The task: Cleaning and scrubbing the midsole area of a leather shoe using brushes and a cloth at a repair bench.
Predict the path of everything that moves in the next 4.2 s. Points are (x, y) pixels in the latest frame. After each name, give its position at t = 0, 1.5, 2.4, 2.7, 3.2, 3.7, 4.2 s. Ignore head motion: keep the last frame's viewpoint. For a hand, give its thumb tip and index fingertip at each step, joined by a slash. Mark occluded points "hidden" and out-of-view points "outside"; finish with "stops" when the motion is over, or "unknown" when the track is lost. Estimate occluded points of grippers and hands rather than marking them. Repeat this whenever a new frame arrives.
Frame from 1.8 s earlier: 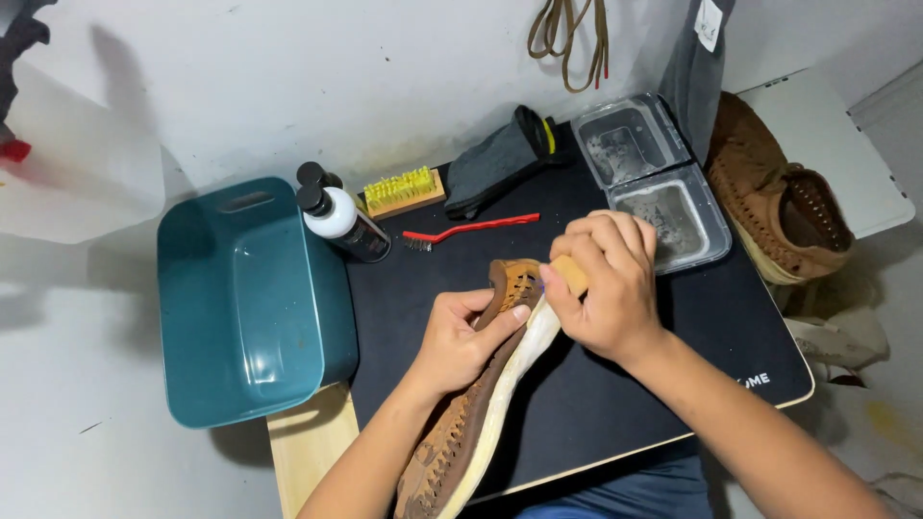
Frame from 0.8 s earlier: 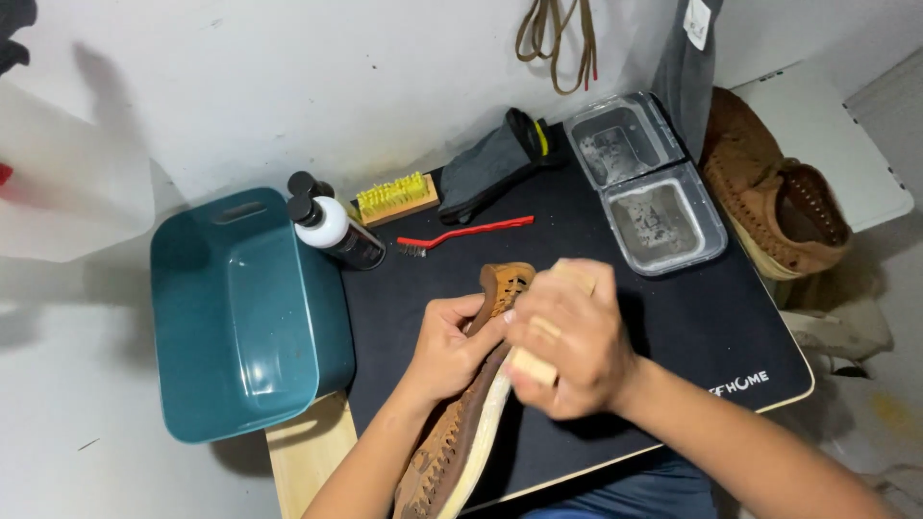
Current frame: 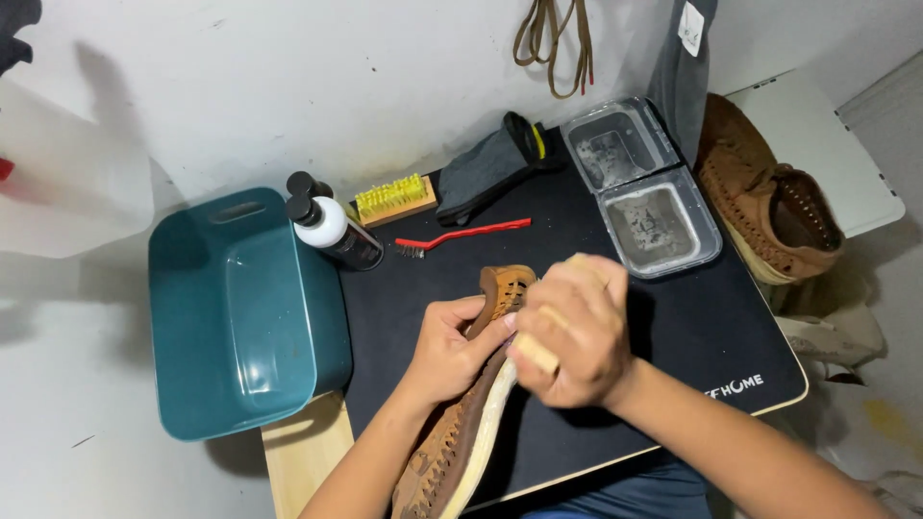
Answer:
wooden brush with blue bristles: (554, 320) (563, 295) (547, 283) (538, 304) (538, 273) (516, 335) (510, 372)
left hand: (514, 315)/(490, 342) (505, 294)/(481, 334) (501, 300)/(479, 339) (497, 303)/(475, 343) stops
right hand: (512, 348)/(520, 321) (547, 301)/(546, 285) (510, 291)/(519, 282) (504, 318)/(514, 301) (505, 282)/(517, 278) (474, 356)/(488, 341) (469, 417)/(479, 387)

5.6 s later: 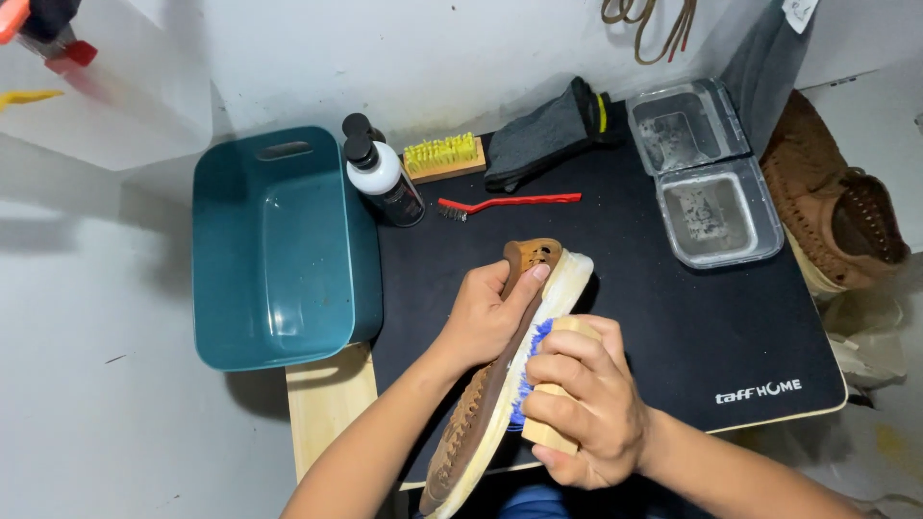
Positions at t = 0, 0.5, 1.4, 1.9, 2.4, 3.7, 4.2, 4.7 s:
brown woven leather shoe: (499, 375) (495, 375) (502, 384) (505, 388) (504, 391) stops
wooden brush with blue bristles: (554, 383) (551, 346) (590, 312) (597, 318) (600, 326) (568, 373) (567, 370) (567, 361)
left hand: (541, 271)/(506, 305) (540, 270)/(504, 303) (560, 289)/(506, 318) (562, 287)/(507, 314) (562, 290)/(513, 322) stops
right hand: (542, 439)/(531, 399) (529, 409)/(526, 376) (529, 371)/(544, 345) (531, 352)/(548, 328) (533, 361)/(556, 337) (518, 421)/(530, 403) (514, 411)/(528, 401) (515, 399)/(529, 392)

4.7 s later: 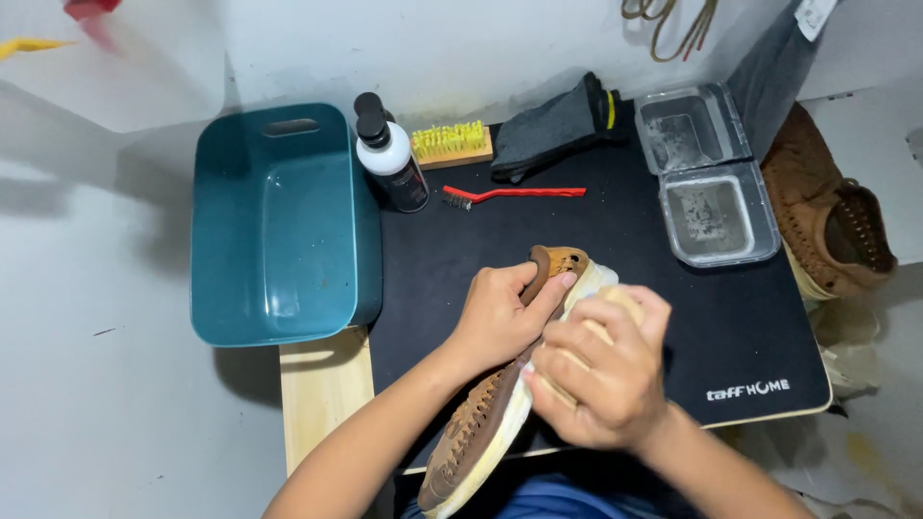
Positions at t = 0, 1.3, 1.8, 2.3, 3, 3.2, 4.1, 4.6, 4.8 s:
brown woven leather shoe: (505, 378) (536, 368) (532, 375) (526, 302) (503, 272) (506, 271) (514, 273) (510, 273) (514, 266)
wooden brush with blue bristles: (583, 343) (641, 349) (636, 362) (630, 368) (603, 360) (588, 363) (523, 350) (435, 440) (517, 324)
left hand: (569, 279)/(516, 309) (558, 380)/(530, 275) (512, 504)/(480, 434) (487, 409)/(475, 384) (462, 375)/(469, 339) (469, 373)/(472, 342) (475, 390)/(473, 343) (468, 371)/(471, 340) (460, 383)/(469, 336)
right hand: (530, 377)/(542, 373) (595, 339)/(597, 305) (591, 350)/(601, 309) (578, 357)/(610, 331) (573, 358)/(605, 321) (559, 361)/(580, 332) (463, 395)/(493, 348) (408, 466)/(433, 428) (459, 380)/(481, 329)

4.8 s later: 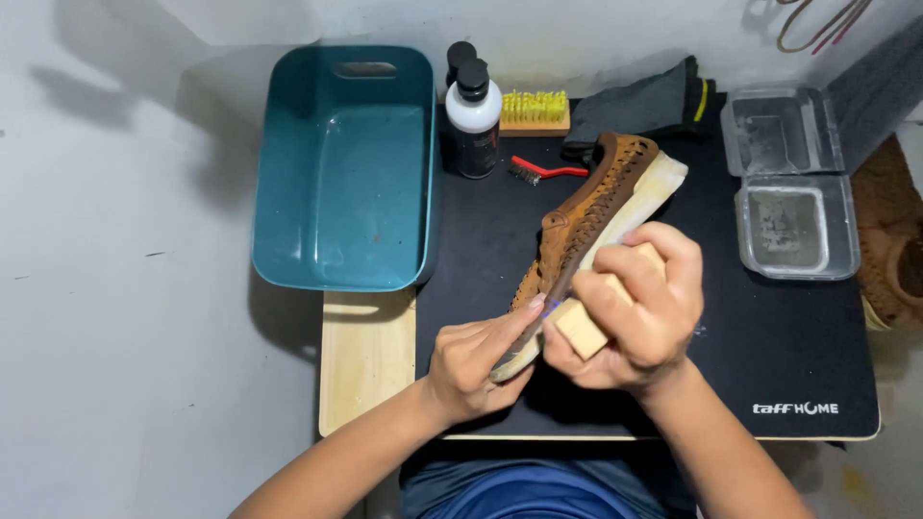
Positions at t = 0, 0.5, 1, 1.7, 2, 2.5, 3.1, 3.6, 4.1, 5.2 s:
brown woven leather shoe: (587, 245) (586, 253) (590, 247) (603, 246) (596, 249) (600, 245) (594, 248) (609, 250) (610, 244) (588, 250)
wooden brush with blue bristles: (601, 303) (533, 381) (529, 400) (523, 398) (568, 360) (541, 403) (625, 296) (573, 384) (558, 416) (638, 279)
left hand: (511, 358)/(532, 310) (525, 362)/(538, 319) (535, 358)/(540, 315) (537, 350)/(546, 325) (534, 360)/(549, 320) (534, 351)/(548, 312) (546, 354)/(548, 323) (547, 381)/(553, 331) (545, 365)/(553, 339) (547, 359)/(550, 317)
right hand: (534, 352)/(558, 303) (503, 394)/(521, 346) (497, 422)/(505, 373) (504, 426)/(506, 382) (532, 373)/(547, 332) (516, 422)/(522, 378) (561, 322)/(587, 289) (549, 394)/(550, 351) (537, 427)/(543, 391) (585, 310)/(604, 266)

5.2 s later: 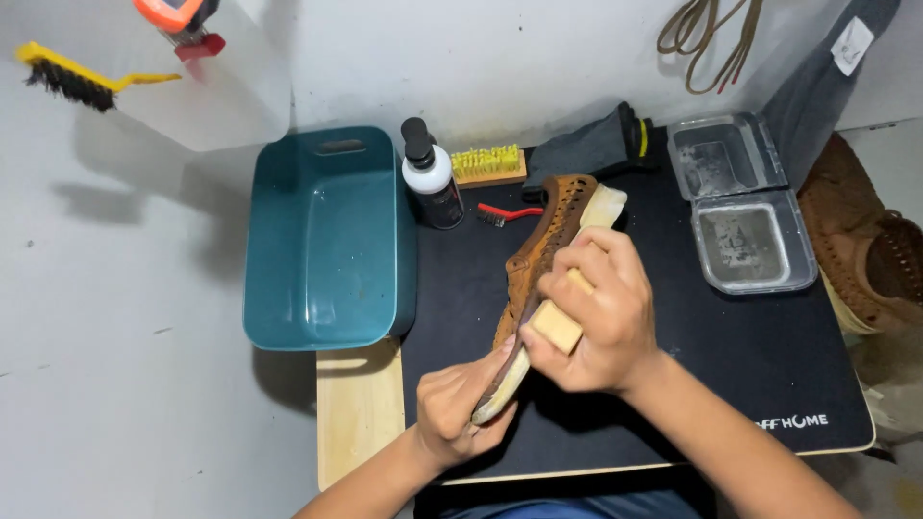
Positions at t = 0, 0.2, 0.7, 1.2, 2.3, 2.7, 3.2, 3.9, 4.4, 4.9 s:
wooden brush with blue bristles: (567, 306) (493, 438) (521, 387) (570, 299) (488, 440) (494, 424) (507, 421) (532, 347) (493, 414) (624, 315)
left hand: (510, 386)/(507, 346) (506, 382)/(507, 358) (507, 385)/(504, 368) (516, 388)/(512, 349) (508, 383)/(508, 364) (518, 393)/(510, 353) (504, 395)/(508, 352) (511, 397)/(501, 358) (515, 396)/(511, 353) (516, 390)/(510, 349)
right hand: (521, 338)/(538, 297) (471, 462)/(473, 414) (489, 424)/(495, 367) (523, 334)/(541, 305) (468, 464)/(471, 417) (467, 451)/(485, 404) (481, 432)/(485, 402) (486, 375)/(513, 340) (463, 443)/(478, 387) (607, 322)/(611, 292)

